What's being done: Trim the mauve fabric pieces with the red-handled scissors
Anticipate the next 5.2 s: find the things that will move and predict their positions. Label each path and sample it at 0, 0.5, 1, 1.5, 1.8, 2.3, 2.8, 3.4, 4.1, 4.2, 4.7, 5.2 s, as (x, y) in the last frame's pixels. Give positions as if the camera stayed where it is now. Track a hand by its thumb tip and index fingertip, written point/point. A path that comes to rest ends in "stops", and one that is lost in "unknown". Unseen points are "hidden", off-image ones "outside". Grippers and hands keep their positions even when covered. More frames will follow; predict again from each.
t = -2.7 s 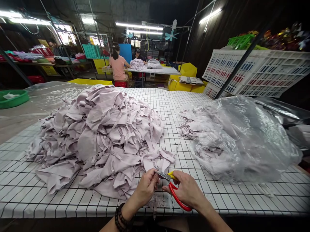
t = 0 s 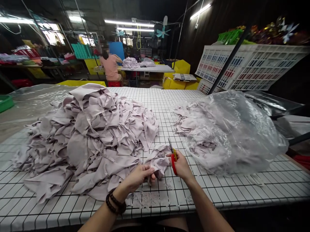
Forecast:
red and yellow handled scissors: (173, 155) (158, 143) (191, 164) (186, 176) (159, 190) (164, 179) (162, 181) (168, 189) stops
mauve fabric piece: (158, 159) (155, 165) (161, 170) (164, 178) (164, 174) (162, 171) (164, 168) stops
left hand: (155, 169)/(155, 175) (149, 175)/(151, 179) (153, 188)/(154, 192) (153, 199)/(156, 201) (152, 199)/(151, 202) (153, 188)/(158, 193) (148, 178)/(153, 182) (153, 180)/(155, 184) (154, 181)/(155, 186) stops
right hand: (168, 156)/(167, 153) (157, 143)/(158, 142) (182, 165)/(187, 165) (180, 180)/(180, 174) (157, 193)/(157, 189) (157, 180)/(159, 177) (156, 182)/(160, 182) (164, 197)/(170, 190) (162, 194)/(170, 190) (161, 194)/(170, 189) (162, 195)/(170, 191) (162, 194)/(172, 193)

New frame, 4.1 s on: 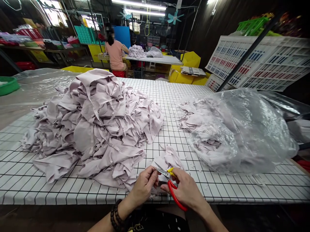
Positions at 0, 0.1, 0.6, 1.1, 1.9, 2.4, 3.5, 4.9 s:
red and yellow handled scissors: (170, 180) (170, 180) (170, 181) (170, 182) (193, 165) (167, 166) (162, 169) (169, 182)
mauve fabric piece: (168, 161) (168, 161) (167, 161) (167, 161) (167, 165) (150, 165) (141, 163) (149, 163)
left hand: (159, 172)/(160, 177) (159, 172)/(160, 177) (158, 172)/(160, 176) (158, 172)/(159, 178) (148, 164)/(150, 168) (137, 159)/(133, 153) (155, 175)/(158, 182) (156, 174)/(158, 179)
right hand: (165, 185)/(174, 182) (164, 185)/(173, 181) (165, 186)/(173, 183) (165, 184)/(175, 184) (186, 168)/(188, 166) (168, 170)/(167, 168) (156, 174)/(157, 168) (166, 186)/(174, 183)

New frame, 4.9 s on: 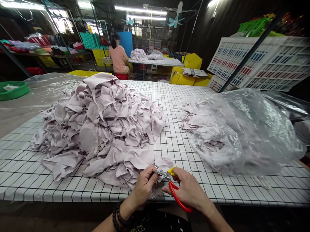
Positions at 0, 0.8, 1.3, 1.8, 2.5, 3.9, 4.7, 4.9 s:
red and yellow handled scissors: (171, 181) (172, 182) (189, 172) (189, 126) (159, 193) (188, 179) (181, 178) (181, 178)
mauve fabric piece: (151, 162) (151, 162) (152, 150) (134, 123) (102, 77) hidden hidden hidden
mauve fabric piece: hidden hidden hidden (196, 118) (182, 143) (186, 148) (182, 149) (182, 148)
left hand: (158, 173)/(160, 178) (159, 171)/(161, 177) (150, 148)/(150, 147) unknown
right hand: (168, 185)/(176, 182) (168, 184)/(179, 186) (183, 171)/(190, 176) (187, 125)/(189, 124) (164, 196)/(163, 195) (183, 184)/(191, 182) (177, 181)/(183, 180) (177, 180)/(183, 180)

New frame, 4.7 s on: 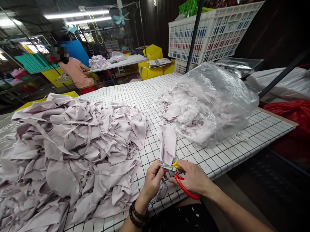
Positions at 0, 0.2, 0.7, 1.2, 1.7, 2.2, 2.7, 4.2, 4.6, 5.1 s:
red and yellow handled scissors: (177, 173) (176, 172) (178, 174) (171, 131) (170, 125) (174, 160) (163, 173) (159, 163) (156, 158) (158, 161)
mauve fabric piece: (168, 144) (168, 143) (167, 145) (161, 154) (147, 152) (152, 168) (147, 161) (147, 162) (143, 169) (143, 170)
left hand: (164, 168)/(168, 173) (163, 168)/(167, 172) (163, 168)/(167, 173) (148, 174)/(150, 185) (123, 153)/(117, 155) (155, 142)/(155, 148) (158, 167)/(164, 175) (153, 172)/(151, 178) (147, 177)/(154, 177) (144, 175)/(149, 174)
right hand: (174, 177)/(179, 173) (173, 177)/(179, 174) (175, 175)/(184, 176) (170, 134)/(168, 131) (166, 127)/(166, 126) (172, 158)/(174, 160) (165, 167)/(161, 164) (157, 169)/(155, 164) (153, 161)/(151, 159) (152, 163)/(154, 162)

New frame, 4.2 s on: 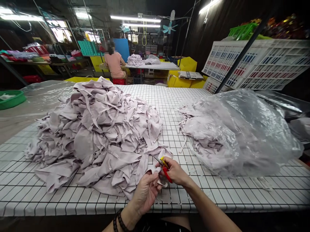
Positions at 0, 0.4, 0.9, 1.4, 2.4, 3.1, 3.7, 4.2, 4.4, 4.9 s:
red and yellow handled scissors: (164, 167) (163, 162) (165, 165) (172, 176) (170, 179) (191, 163) (182, 133) (165, 176) (161, 190) (174, 169)
mauve fabric piece: (155, 161) (150, 165) (150, 166) (151, 165) (151, 164) (154, 163) (111, 88) (105, 85) stops
mauve fabric piece: hidden hidden hidden hidden hidden hidden (193, 127) (170, 141) (168, 141) (168, 144)
left hand: (157, 173)/(154, 177) (152, 174)/(156, 177) (152, 170)/(156, 172) (155, 169)/(160, 173) (157, 172)/(160, 178) (148, 160)/(151, 158) (120, 84)/(110, 83) (168, 158)/(167, 165) (166, 172)/(165, 166) (162, 172)/(164, 175)
right hand: (161, 172)/(160, 167) (160, 163)/(158, 160) (159, 165)/(160, 164) (166, 181)/(174, 176) (165, 181)/(175, 181) (186, 160)/(189, 164) (184, 133)/(185, 133) (166, 180)/(164, 175) (165, 192)/(163, 191) (174, 172)/(171, 167)

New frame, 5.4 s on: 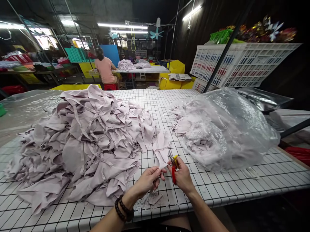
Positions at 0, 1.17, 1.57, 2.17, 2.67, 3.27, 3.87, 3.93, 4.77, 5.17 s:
red and yellow handled scissors: (174, 166) (184, 145) (168, 174) (171, 163) (175, 164) (169, 176) (173, 184) stops
mauve fabric piece: (162, 149) (162, 153) (160, 159) (159, 158) (159, 156) (155, 160) (157, 162) stops
left hand: (163, 169)/(166, 172) (155, 170)/(160, 171) (163, 182)/(166, 184) (159, 180)/(165, 183) (155, 177)/(162, 177) (157, 172)/(162, 176) (158, 173)/(160, 181) (158, 173)/(160, 181) stops
right hand: (169, 165)/(170, 163) (178, 143)/(180, 143) (166, 178)/(167, 171) (167, 165)/(166, 162) (168, 164)/(169, 162) (163, 176)/(165, 175) (167, 193)/(176, 185) (167, 192)/(176, 185) (165, 188)/(174, 187) (165, 188)/(175, 188)

